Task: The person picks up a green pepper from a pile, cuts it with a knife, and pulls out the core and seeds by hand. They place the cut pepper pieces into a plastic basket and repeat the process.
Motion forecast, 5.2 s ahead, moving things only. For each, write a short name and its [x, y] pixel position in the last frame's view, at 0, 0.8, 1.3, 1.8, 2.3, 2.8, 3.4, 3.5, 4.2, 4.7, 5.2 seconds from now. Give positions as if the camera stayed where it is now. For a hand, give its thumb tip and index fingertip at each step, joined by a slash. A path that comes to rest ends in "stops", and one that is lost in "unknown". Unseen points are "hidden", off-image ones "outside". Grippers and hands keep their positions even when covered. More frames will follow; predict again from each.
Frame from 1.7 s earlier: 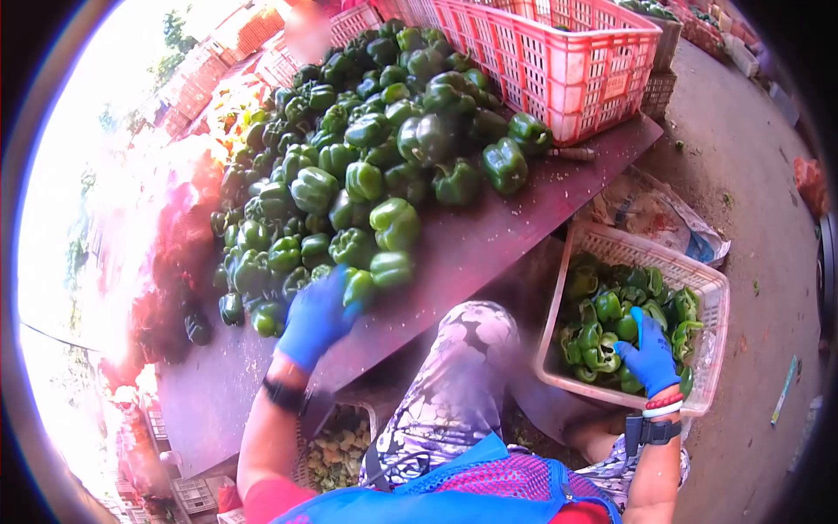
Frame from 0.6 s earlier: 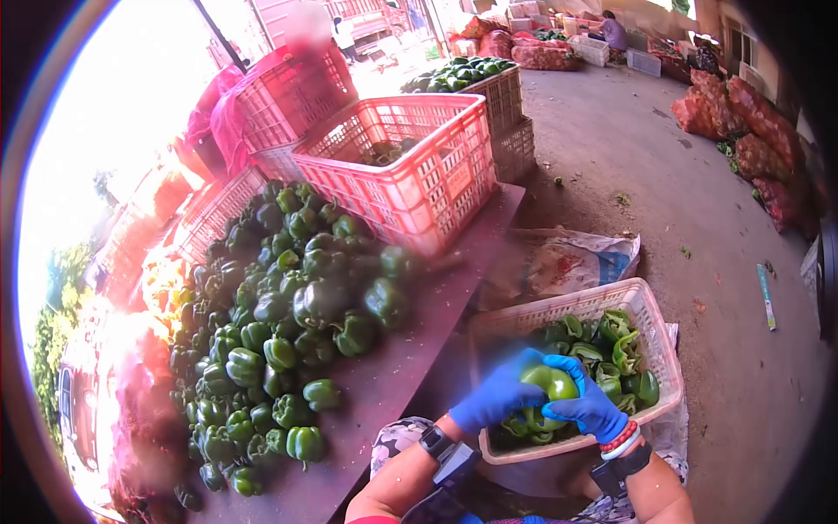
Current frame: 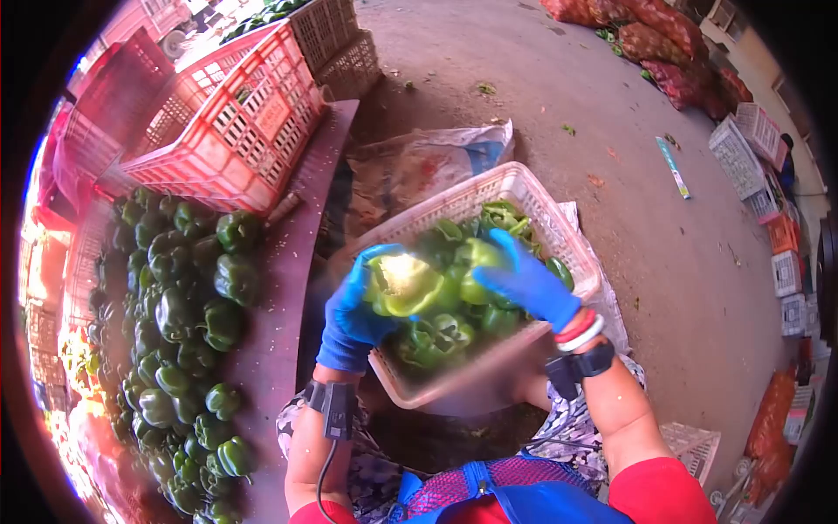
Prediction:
green bell pepper: [403, 284] [450, 312] [382, 260] [446, 296] [441, 297] [428, 279] [427, 273] [409, 270] hidden hidden hidden
green bell pepper: [236, 456] [236, 456] [236, 456] [236, 456] [236, 456] [236, 456] [236, 456] [236, 456] [235, 455] [260, 414] [422, 324]
left hand: [369, 273]/[396, 251] [457, 328]/[450, 300] [393, 254]/[396, 251] [449, 309]/[438, 291] [458, 312]/[457, 286] [412, 268]/[440, 269] [442, 278]/[429, 259] [430, 271]/[414, 254] [225, 464]/[228, 473] [249, 438]/[236, 407] [420, 329]/[418, 298]
right hand: [486, 266]/[492, 241] [454, 327]/[443, 288] [435, 349]/[417, 317] [436, 298]/[448, 288] [453, 276]/[449, 272] [422, 302]/[437, 261] [447, 288]/[447, 269] [445, 285]/[434, 268] [441, 340]/[430, 309] [371, 394]/[345, 340] [414, 355]/[412, 303]

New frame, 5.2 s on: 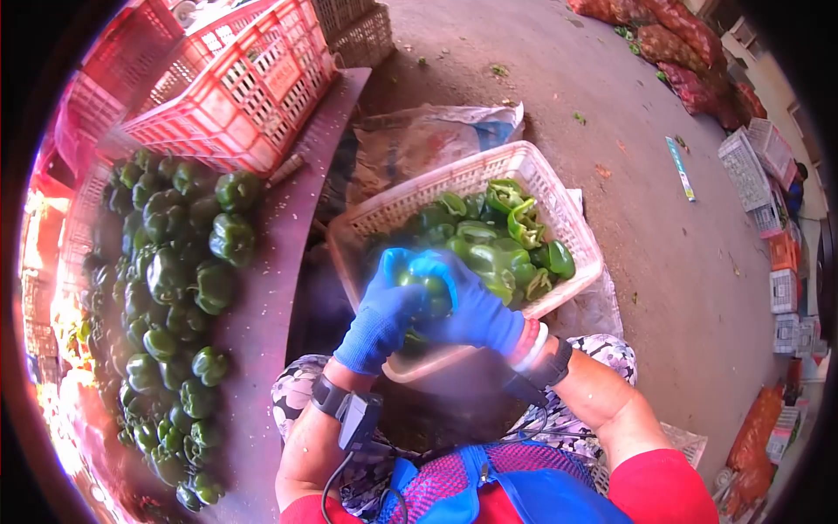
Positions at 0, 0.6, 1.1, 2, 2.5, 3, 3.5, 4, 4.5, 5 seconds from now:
green bell pepper: [422, 293] [432, 297] [453, 282] [451, 277] [441, 270] [436, 262] [466, 263] [463, 267] [460, 254] [255, 359]
left hand: [420, 297]/[420, 265] [429, 298]/[430, 268] [423, 289]/[438, 270] [455, 284]/[454, 267] [442, 272]/[440, 259] [442, 256]/[445, 258] [466, 278]/[470, 247] [455, 276]/[451, 249] [459, 267]/[455, 250] [252, 370]/[250, 354]
right hand: [412, 324]/[415, 268] [417, 329]/[425, 279] [472, 303]/[478, 257] [451, 304]/[450, 270] [445, 290]/[456, 261] [453, 294]/[456, 258] [474, 241]/[462, 268] [470, 252]/[458, 260] [473, 239]/[461, 245] [505, 258]/[509, 219]

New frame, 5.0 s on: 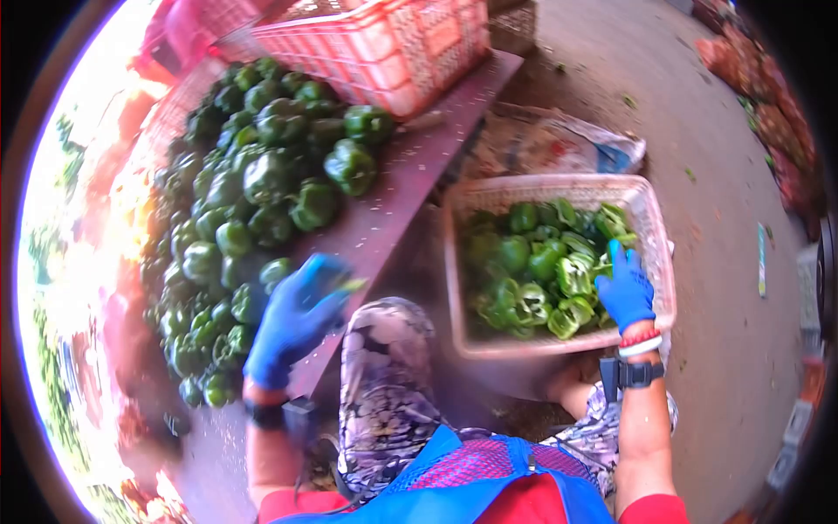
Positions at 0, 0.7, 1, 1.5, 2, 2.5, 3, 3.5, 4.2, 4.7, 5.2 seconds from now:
green bell pepper: [314, 204] [306, 192] [387, 231] [531, 279] [535, 286] [553, 260] [543, 262] [553, 266] hidden hidden hidden
green bell pepper: [268, 178] [268, 178] [268, 178] [268, 178] [268, 178] [268, 178] [268, 178] [268, 178] [268, 178] [413, 177] [504, 257]
left hand: [345, 293]/[347, 277] [332, 217]/[319, 173] [374, 241]/[383, 207] [525, 292]/[535, 254] [526, 300]/[560, 256] [544, 280]/[566, 234] [541, 279]/[548, 243] [561, 285]/[570, 247] [317, 335]/[304, 291] [422, 178]/[418, 146] [502, 260]/[510, 220]
right hand: [603, 278]/[617, 245] [557, 294]/[564, 262] [515, 294]/[516, 238] [534, 300]/[536, 240] [591, 294]/[579, 274] [563, 276]/[564, 259] [546, 284]/[562, 275] [579, 246]/[545, 273] [529, 251]/[531, 268] [515, 253]/[522, 226] [504, 289]/[521, 224]

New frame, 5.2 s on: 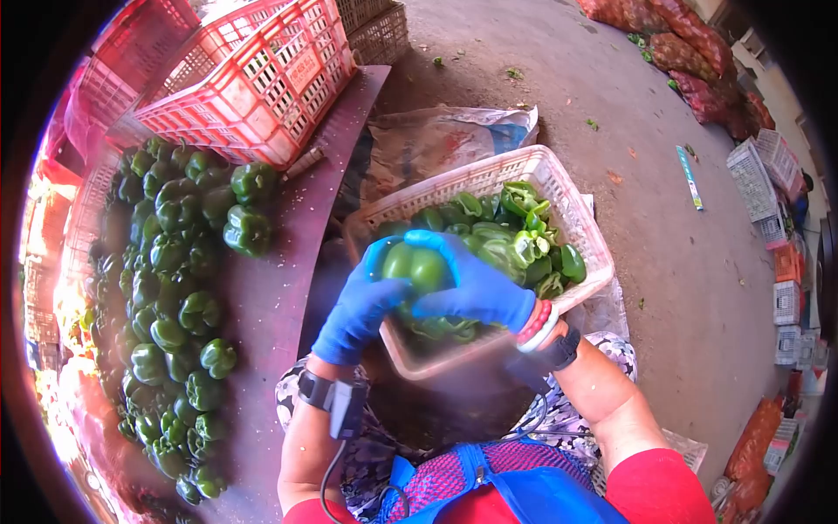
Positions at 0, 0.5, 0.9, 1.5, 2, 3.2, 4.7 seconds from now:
green bell pepper: [416, 272] [448, 278] [452, 300] [468, 320] [463, 310] [468, 249] [286, 483]
left hand: [404, 283]/[403, 239] [442, 296]/[434, 253] [447, 317]/[445, 277] [459, 332]/[465, 296] [460, 318]/[456, 282] [448, 245]/[447, 214] [282, 452]/[263, 449]
right hand: [414, 311]/[413, 241] [441, 312]/[437, 264] [455, 329]/[445, 280] [475, 345]/[465, 301] [459, 334]/[448, 292] [496, 263]/[476, 251] [512, 280]/[515, 246]

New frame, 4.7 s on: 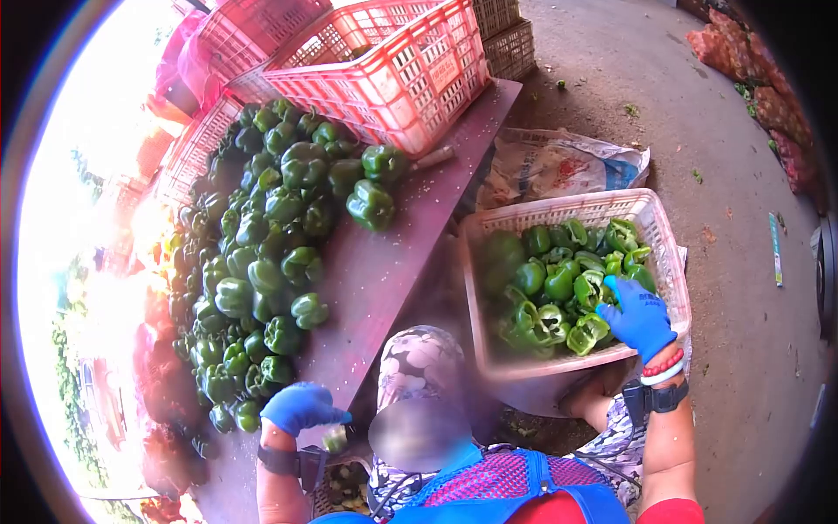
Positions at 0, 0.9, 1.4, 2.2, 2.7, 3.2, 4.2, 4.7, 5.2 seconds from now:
green bell pepper: [371, 204] [396, 231] [393, 249] [438, 230] [527, 257] [517, 252] [537, 282] [553, 257] [546, 292]
curved knife with wooden handle: [431, 159] [431, 159] [422, 165] [493, 230] [551, 295] [530, 281] [569, 272] [589, 267] [555, 277]
left hand: [345, 409]/[325, 402] [377, 239]/[356, 208] [380, 247]/[376, 231] [425, 243]/[432, 224] [540, 283]/[508, 229] [531, 268]/[506, 229] [510, 269]/[541, 244] [555, 262]/[556, 224] [555, 306]/[549, 280]
right hand: [603, 309]/[612, 279] [398, 252]/[407, 200] [420, 178]/[414, 161] [486, 266]/[503, 251] [549, 301]/[553, 284] [555, 301]/[562, 289] [621, 287]/[604, 254] [578, 270]/[561, 279] [568, 307]/[579, 281]

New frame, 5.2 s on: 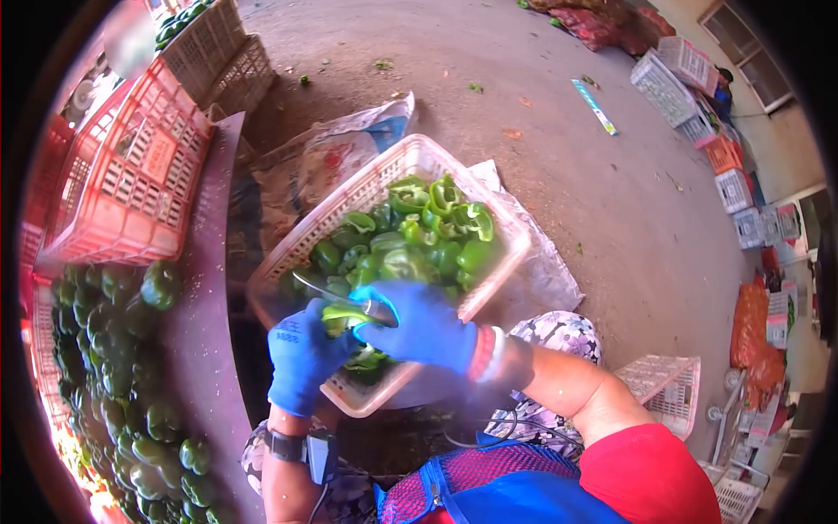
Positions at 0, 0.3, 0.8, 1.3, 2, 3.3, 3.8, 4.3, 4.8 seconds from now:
green bell pepper: [344, 318] [355, 333] hidden hidden hidden hidden hidden hidden hidden
small green bell pepper: [195, 456] [195, 456] [195, 456] [195, 456] [305, 306] [331, 324] [332, 307] [308, 303] [341, 326]
curved knife with wooden handle: [343, 299] [372, 262] [429, 200] [379, 248] [307, 275] [325, 300] [358, 239] [314, 277] [317, 292]
left hand: [358, 330]/[334, 310] [367, 338]/[360, 321] [223, 308]/[229, 308] [229, 502]/[220, 505] [276, 355]/[251, 313] [331, 356]/[303, 318] [290, 352]/[294, 296] [288, 314]/[279, 282] [342, 335]/[316, 321]
right hand: [361, 332]/[360, 296] [367, 328]/[364, 310] [399, 238]/[395, 232] [366, 264]/[364, 267] [305, 355]/[283, 299] [328, 359]/[309, 305] [354, 281]/[325, 273] [311, 307]/[317, 309] [336, 344]/[336, 325]

